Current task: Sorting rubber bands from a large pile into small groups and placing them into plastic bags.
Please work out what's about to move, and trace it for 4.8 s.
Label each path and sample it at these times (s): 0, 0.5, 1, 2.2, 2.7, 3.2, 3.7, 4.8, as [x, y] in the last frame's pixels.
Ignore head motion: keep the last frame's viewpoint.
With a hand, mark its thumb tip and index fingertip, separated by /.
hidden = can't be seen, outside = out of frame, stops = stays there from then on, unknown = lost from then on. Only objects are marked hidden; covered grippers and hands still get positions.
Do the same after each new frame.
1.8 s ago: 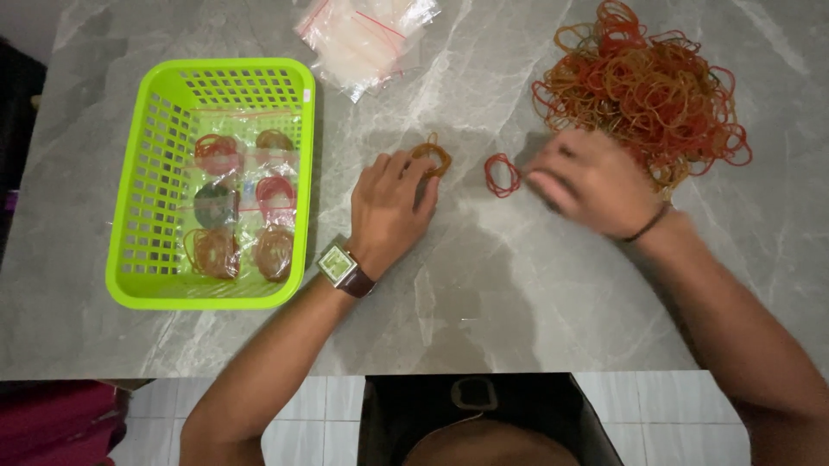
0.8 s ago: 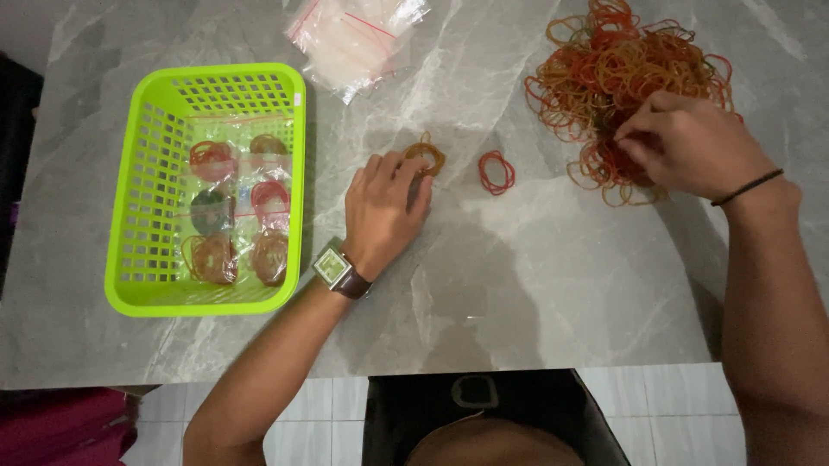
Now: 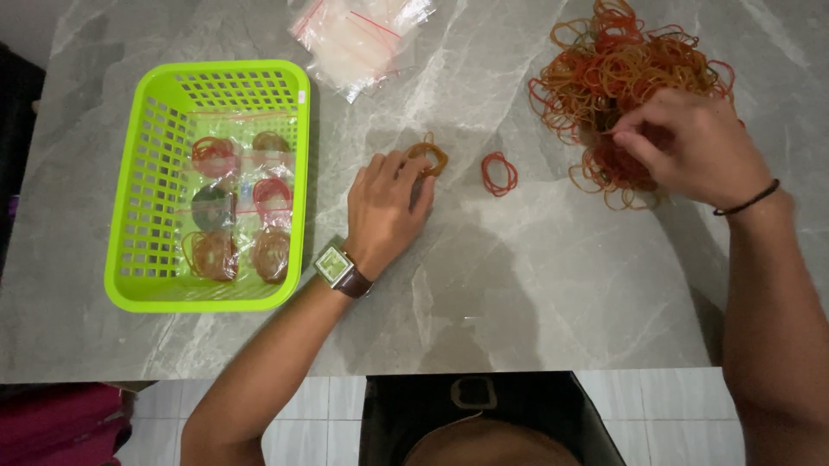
red rubber band: [609, 133] [525, 148] [498, 171] hidden hidden hidden hidden hidden
red rubber band: hidden hidden hidden [634, 120] [512, 148] [502, 172] hidden hidden
right hand: [620, 139]/[623, 132] [522, 175]/[519, 170] [511, 184]/[519, 188] [649, 119]/[651, 120] [536, 159]/[537, 155] [522, 180]/[524, 172] [626, 145]/[603, 141] [646, 122]/[641, 122]

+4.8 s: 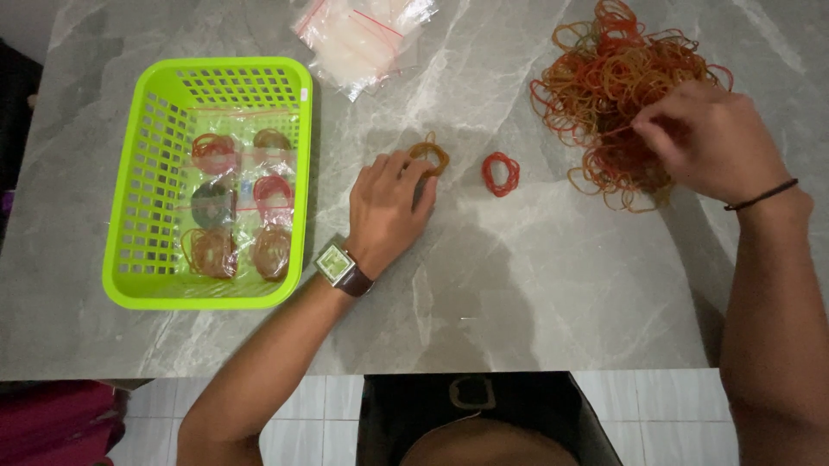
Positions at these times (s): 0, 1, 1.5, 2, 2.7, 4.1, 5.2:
small bunch of red rubber bands: [500, 173] [500, 173] [500, 173] [500, 173] [497, 173] [482, 147] [485, 145]
left hand: [430, 179]/[429, 171] [431, 179]/[430, 169] [430, 177]/[428, 167] [430, 178]/[428, 170] [431, 178]/[428, 170] [432, 175]/[429, 164] [430, 180]/[434, 155]
right hand: [647, 126]/[641, 126] [584, 141]/[569, 138] [602, 167]/[612, 165] [628, 123]/[628, 128] [510, 189]/[511, 179] [488, 165]/[491, 149] [590, 151]/[584, 138]

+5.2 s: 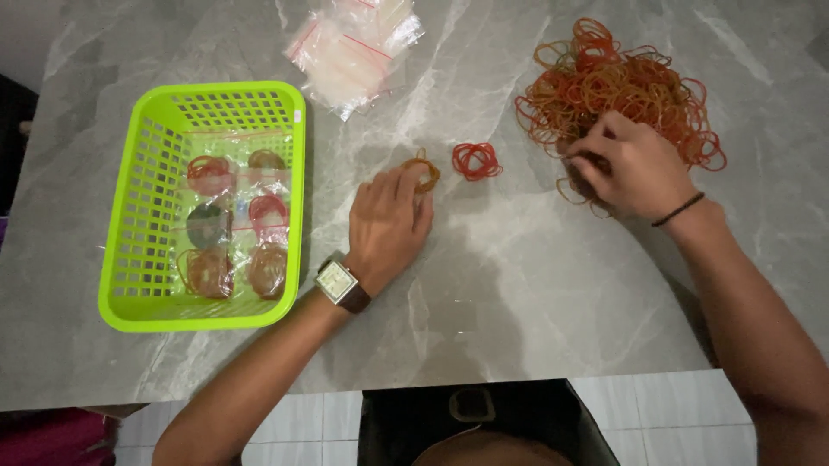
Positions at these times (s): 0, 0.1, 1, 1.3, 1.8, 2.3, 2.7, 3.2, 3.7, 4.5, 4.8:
red rubber band: hidden hidden hidden hidden [589, 102] [568, 138] [498, 205] [502, 216] [502, 216] [464, 224] [464, 223]
red rubber band: hidden hidden hidden hidden hidden hidden [509, 159] [506, 159] [504, 200] [458, 227] [458, 226]
right hand: [576, 163]/[570, 150] [570, 161]/[567, 151] [575, 108]/[576, 103] [588, 105]/[593, 93] [597, 103]/[598, 99] [579, 128]/[577, 129] [508, 224]/[516, 220] [530, 177]/[521, 163] [531, 210]/[532, 206] [468, 238]/[477, 235] [507, 195]/[510, 185]

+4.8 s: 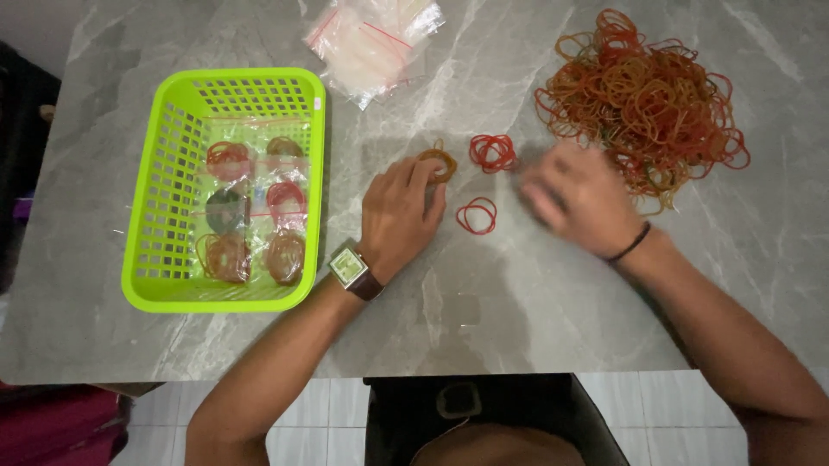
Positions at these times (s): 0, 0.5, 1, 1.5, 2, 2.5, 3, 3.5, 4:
red rubber band: hidden [595, 115] [490, 207] [479, 216] hidden hidden hidden hidden hidden
red rubber band: hidden hidden hidden hidden hidden [619, 96] [573, 139] [505, 182] [483, 215]
right hand: [524, 188]/[527, 179] [601, 113]/[602, 109] [505, 207]/[503, 213] [517, 200]/[521, 200] [611, 106]/[604, 90] [630, 93]/[630, 100] [591, 135]/[594, 133] [525, 196]/[521, 194] [503, 223]/[501, 221]

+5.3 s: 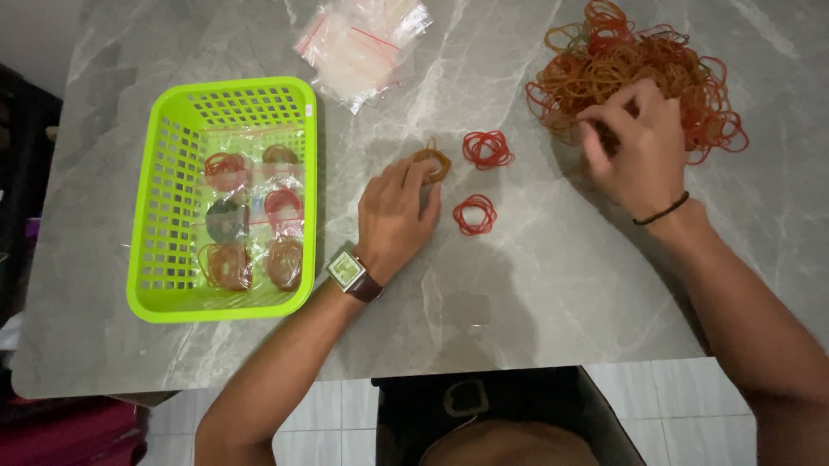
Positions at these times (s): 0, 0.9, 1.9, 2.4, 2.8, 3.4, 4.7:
red rubber band: [567, 127] [474, 215] hidden hidden hidden hidden hidden
right hand: [588, 120]/[586, 115] [487, 231]/[486, 229] [608, 116]/[612, 110] [626, 110]/[636, 106] [622, 107]/[630, 105] [615, 111]/[626, 105] [636, 92]/[637, 92]

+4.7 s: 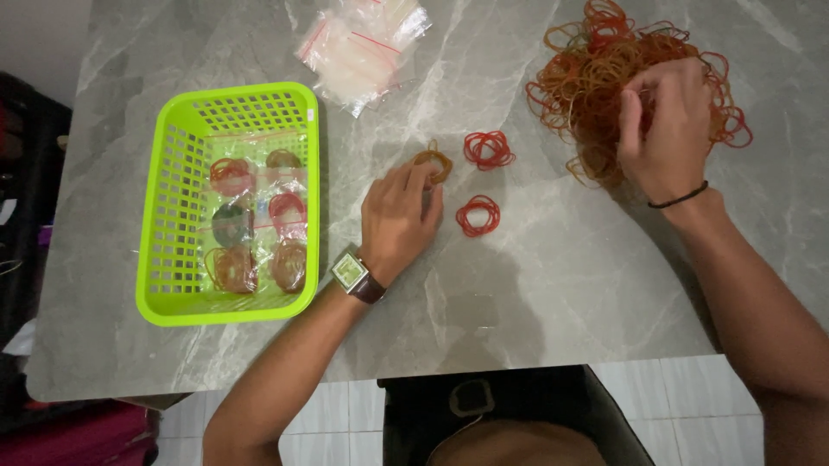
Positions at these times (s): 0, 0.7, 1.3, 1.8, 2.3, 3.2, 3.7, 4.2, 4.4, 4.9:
red rubber band: [624, 93] [603, 102] [518, 166] [475, 214] hidden hidden hidden hidden hidden hidden
yellow-brown rubber band: hidden hidden hidden hidden hidden [609, 115] [605, 107] [520, 180] [520, 183] [468, 157]
left hand: [435, 186]/[436, 173] [435, 188]/[436, 174] [436, 184]/[435, 173] [437, 184]/[437, 172] [437, 184]/[436, 174] [436, 187]/[435, 179] [437, 187]/[436, 180] [436, 188]/[436, 181] [436, 186]/[437, 179] [422, 178]/[420, 154]
right hand: [634, 89]/[635, 90] [615, 99]/[615, 104] [534, 168]/[534, 166] [484, 213]/[480, 210] [515, 198]/[497, 198] [614, 116]/[619, 113] [628, 89]/[629, 93] [539, 165]/[538, 160] [538, 166]/[537, 164] [479, 152]/[478, 147]

